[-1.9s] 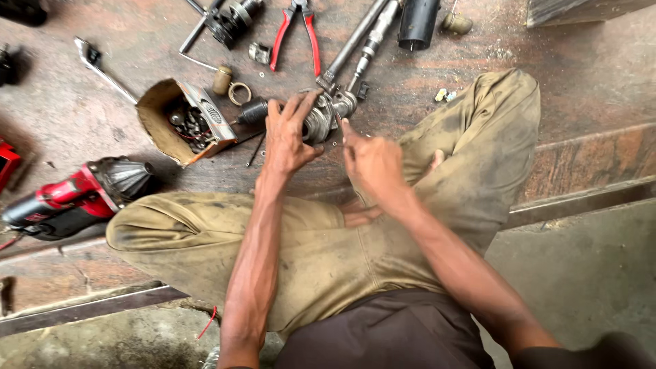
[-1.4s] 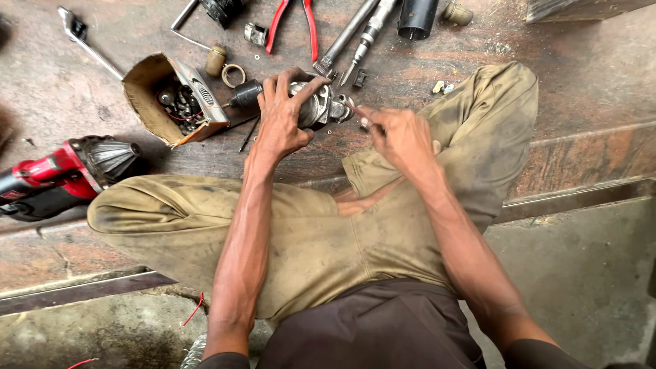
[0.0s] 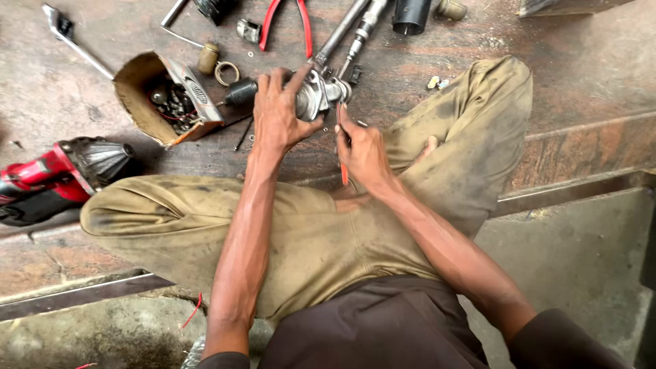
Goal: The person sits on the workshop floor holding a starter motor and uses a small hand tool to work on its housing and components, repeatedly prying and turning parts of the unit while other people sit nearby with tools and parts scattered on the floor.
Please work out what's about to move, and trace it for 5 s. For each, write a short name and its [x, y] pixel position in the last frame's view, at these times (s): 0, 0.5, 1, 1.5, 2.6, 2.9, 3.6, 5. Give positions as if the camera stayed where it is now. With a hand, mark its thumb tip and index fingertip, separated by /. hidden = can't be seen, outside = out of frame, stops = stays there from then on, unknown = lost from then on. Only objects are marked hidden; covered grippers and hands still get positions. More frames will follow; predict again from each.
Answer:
thin red-orange hacksaw blade: [341, 147] [361, 109] [354, 101] [357, 92] [354, 107] [356, 111] [349, 128] [352, 120]
left hand: [318, 122]/[306, 63] [316, 123]/[306, 65] [314, 124]/[306, 69] [311, 123]/[304, 70] [309, 128]/[313, 75] [309, 129]/[313, 76] [303, 124]/[318, 87] [306, 117]/[320, 78]
right hand: [343, 125]/[345, 97] [360, 117]/[356, 98] [354, 103]/[348, 85] [362, 96]/[356, 77] [356, 104]/[345, 89] [359, 108]/[349, 91] [349, 137]/[346, 120] [354, 131]/[346, 105]

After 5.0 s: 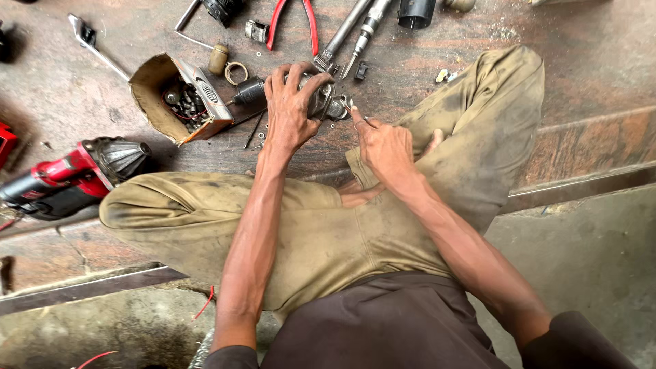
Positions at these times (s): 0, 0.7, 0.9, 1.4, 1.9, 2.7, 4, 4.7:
silver metal starter motor housing: [318, 99] [324, 89] [325, 91] [324, 90] [324, 90] [328, 90] [327, 85] [317, 92]
thin red-orange hacksaw blade: [359, 117] [352, 123] [356, 117] [353, 116] [347, 117] [349, 117] [362, 98] [331, 90]
left hand: [314, 114]/[326, 75] [329, 116]/[315, 55] [328, 118]/[317, 58] [328, 118]/[315, 58] [321, 126]/[316, 62] [328, 120]/[321, 61] [330, 115]/[316, 47] [320, 122]/[309, 54]
right hand: [361, 127]/[352, 102] [352, 123]/[349, 99] [358, 125]/[349, 103] [352, 122]/[346, 99] [343, 108]/[341, 86] [345, 102]/[344, 71] [359, 105]/[358, 84] [334, 93]/[325, 72]

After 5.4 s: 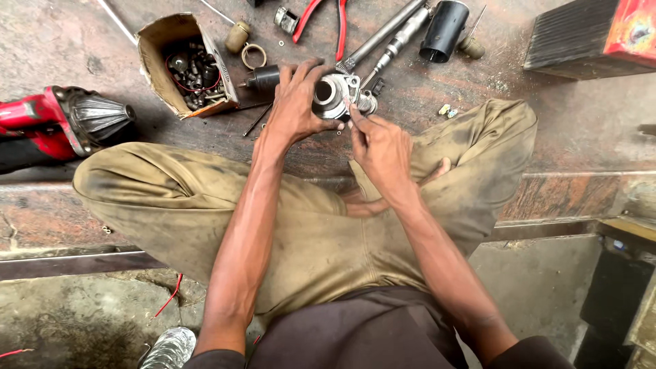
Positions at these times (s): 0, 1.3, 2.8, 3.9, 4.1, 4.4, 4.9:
thin red-orange hacksaw blade: [354, 120] [353, 115] [359, 117] [366, 107] [366, 113] [351, 111] [353, 107]
left hand: [337, 132]/[329, 65] [331, 133]/[330, 74] [333, 123]/[326, 65] [336, 121]/[339, 63] [336, 124]/[344, 67] [332, 129]/[334, 68] [336, 127]/[335, 64]
right hand: [357, 127]/[351, 103] [351, 122]/[348, 94] [354, 125]/[357, 97] [371, 122]/[377, 96] [370, 131]/[373, 109] [356, 130]/[358, 107] [355, 126]/[354, 101]

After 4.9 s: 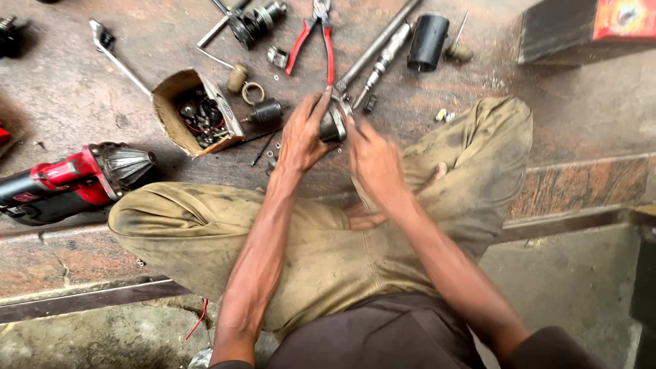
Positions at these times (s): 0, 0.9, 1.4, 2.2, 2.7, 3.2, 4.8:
silver metal starter motor housing: [331, 122] [338, 137] [334, 138] [342, 127] [343, 125] [345, 124] [355, 110]
thin red-orange hacksaw blade: [348, 125] [369, 134] [351, 145] [363, 151] [353, 136] [363, 139] hidden
left hand: [337, 145]/[328, 88] [324, 152]/[342, 105] [328, 153]/[326, 104] [337, 150]/[329, 94] [342, 148]/[329, 93] [337, 141]/[333, 98] [348, 130]/[340, 82]
right hand: [353, 143]/[349, 120] [373, 149]/[374, 126] [356, 173]/[355, 146] [373, 162]/[369, 134] [363, 157]/[353, 133] [370, 153]/[363, 134] [363, 110]/[356, 96]

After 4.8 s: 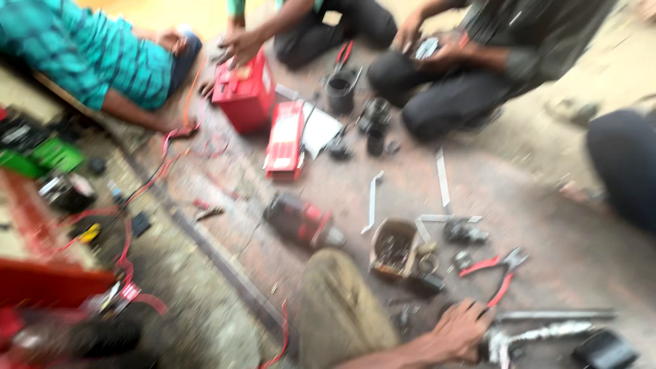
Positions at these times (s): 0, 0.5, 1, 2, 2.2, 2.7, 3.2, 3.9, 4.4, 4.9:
silver metal starter motor housing: [490, 343] [483, 320] [463, 249] [513, 285] [476, 282] [488, 309] [488, 320] [498, 322] [484, 320] [482, 321]
thin red-orange hacksaw blade: hidden hidden [557, 367] outside outside [508, 338] [508, 339] [501, 331] [500, 345] [494, 331]
left hand: [470, 353]/[491, 312] [473, 332]/[488, 291] [481, 249]/[465, 236] [514, 277]/[516, 273] [484, 291]/[470, 248] [485, 289]/[486, 287] [480, 299]/[492, 305] [485, 293]/[482, 296] [474, 291]/[482, 300] [471, 294]/[478, 304]

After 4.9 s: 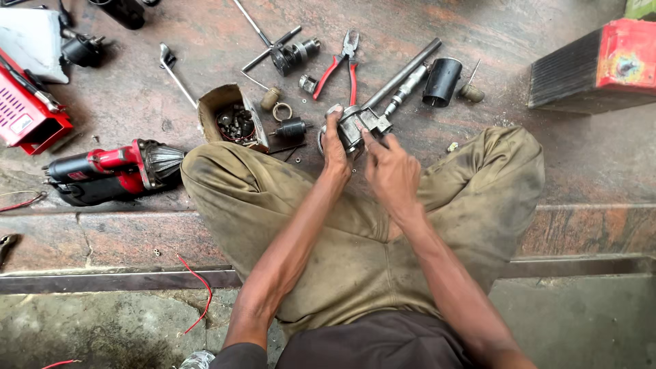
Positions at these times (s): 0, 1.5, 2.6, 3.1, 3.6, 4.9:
silver metal starter motor housing: [357, 126] [362, 128] [356, 113] [360, 116] [359, 113] [356, 124]
thin red-orange hacksaw blade: [362, 131] hidden [395, 143] [393, 144] [394, 146] [369, 140]
left hand: [336, 110]/[348, 114] [338, 113]/[354, 112] [326, 98]/[344, 95] [335, 100]/[350, 96] [334, 99]/[350, 95] [337, 113]/[347, 111]
right hand: [371, 155]/[363, 133] [374, 163]/[374, 148] [400, 157]/[402, 140] [398, 158]/[401, 143] [393, 157]/[400, 142] [375, 152]/[373, 135]

